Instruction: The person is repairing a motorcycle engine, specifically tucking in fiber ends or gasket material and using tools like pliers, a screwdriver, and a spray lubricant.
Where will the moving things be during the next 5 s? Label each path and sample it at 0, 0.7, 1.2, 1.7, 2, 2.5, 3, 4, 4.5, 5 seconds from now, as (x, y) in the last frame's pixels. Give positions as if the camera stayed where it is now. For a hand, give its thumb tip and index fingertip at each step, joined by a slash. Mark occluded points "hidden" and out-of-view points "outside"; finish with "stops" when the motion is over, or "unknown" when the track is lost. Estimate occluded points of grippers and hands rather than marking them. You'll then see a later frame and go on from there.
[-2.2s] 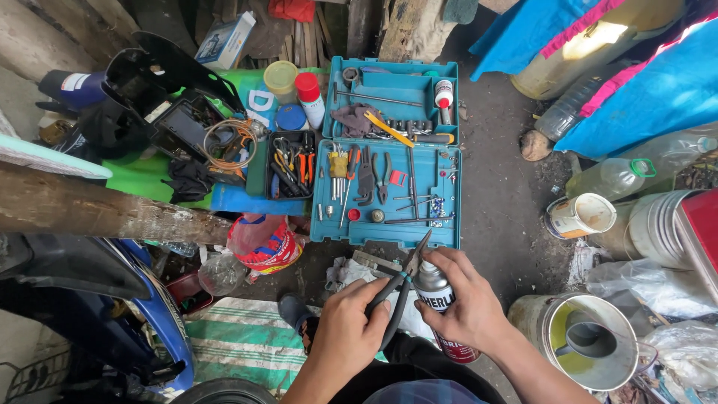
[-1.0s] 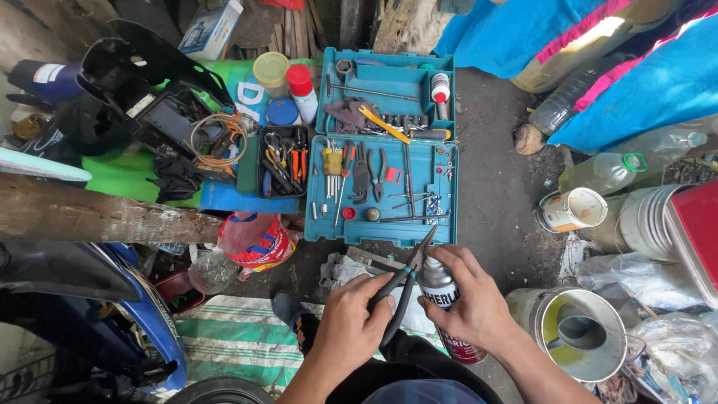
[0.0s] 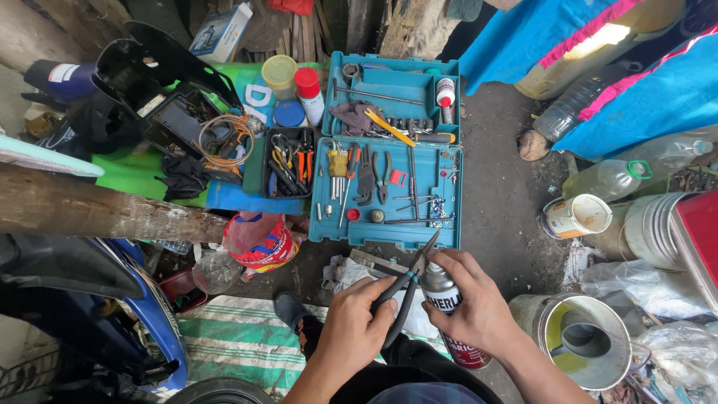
black-handled needle-nose pliers: (412, 276) (408, 275) (388, 275) (394, 277) (396, 272) (402, 276) (410, 275) (403, 273) (409, 275) (410, 279)
anti-rust lubricant spray can: (454, 319) (454, 325) (462, 339) (459, 336) (452, 332) (426, 331) (431, 336) (430, 305) stops
left hand: (392, 298)/(397, 276) (387, 298)/(392, 274) (367, 301)/(373, 277) (376, 300)/(379, 278) (375, 297)/(378, 274) (443, 356)/(408, 294) (449, 342)/(415, 305) (396, 315)/(402, 310) (402, 319)/(408, 313) (402, 324)/(407, 319)
right hand: (426, 305)/(431, 256) (430, 308)/(432, 255) (451, 322)/(444, 269) (440, 317)/(438, 268) (436, 317)/(436, 264) (432, 308)/(410, 279) (427, 291)/(417, 297) (421, 253)/(421, 246) (424, 255)/(425, 251) (426, 258)/(428, 254)

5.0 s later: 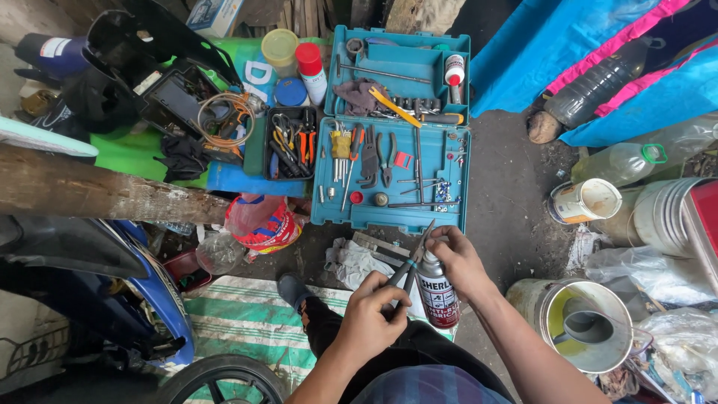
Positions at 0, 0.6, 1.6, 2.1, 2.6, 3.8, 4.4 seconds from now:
black-handled needle-nose pliers: (412, 264) (414, 264) (412, 263) (413, 262) (415, 261) (355, 236) (336, 208)
anti-rust lubricant spray can: (436, 293) (435, 295) (433, 297) (433, 296) (435, 294) (409, 223) (400, 115)
left hand: (402, 308)/(408, 303) (403, 307)/(403, 305) (399, 307)/(399, 303) (402, 305)/(403, 301) (403, 304)/(405, 300) (361, 288)/(351, 280) (342, 254)/(332, 249)
right hand: (429, 242)/(431, 238) (432, 244)/(435, 243) (431, 246)/(432, 241) (433, 244)/(435, 243) (434, 246)/(436, 243) (418, 200)/(428, 192) (421, 112)/(431, 101)

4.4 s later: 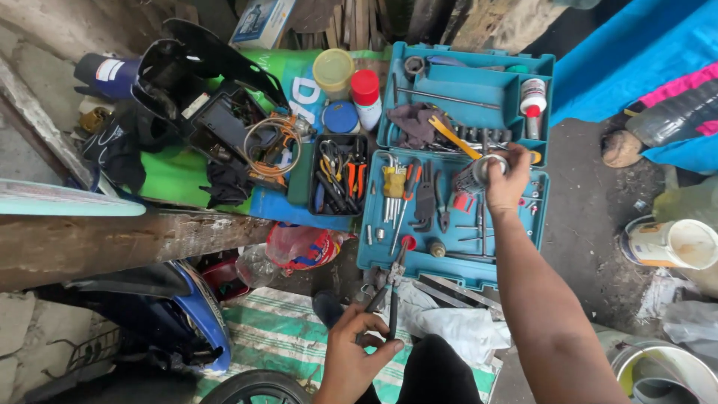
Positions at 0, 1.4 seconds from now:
black-handled needle-nose pliers: (394, 281) (472, 304)
anti-rust lubricant spray can: (477, 176) (502, 196)
left hand: (399, 340)/(388, 333) (456, 332)/(457, 327)
right hand: (496, 159)/(508, 146) (463, 335)/(460, 338)

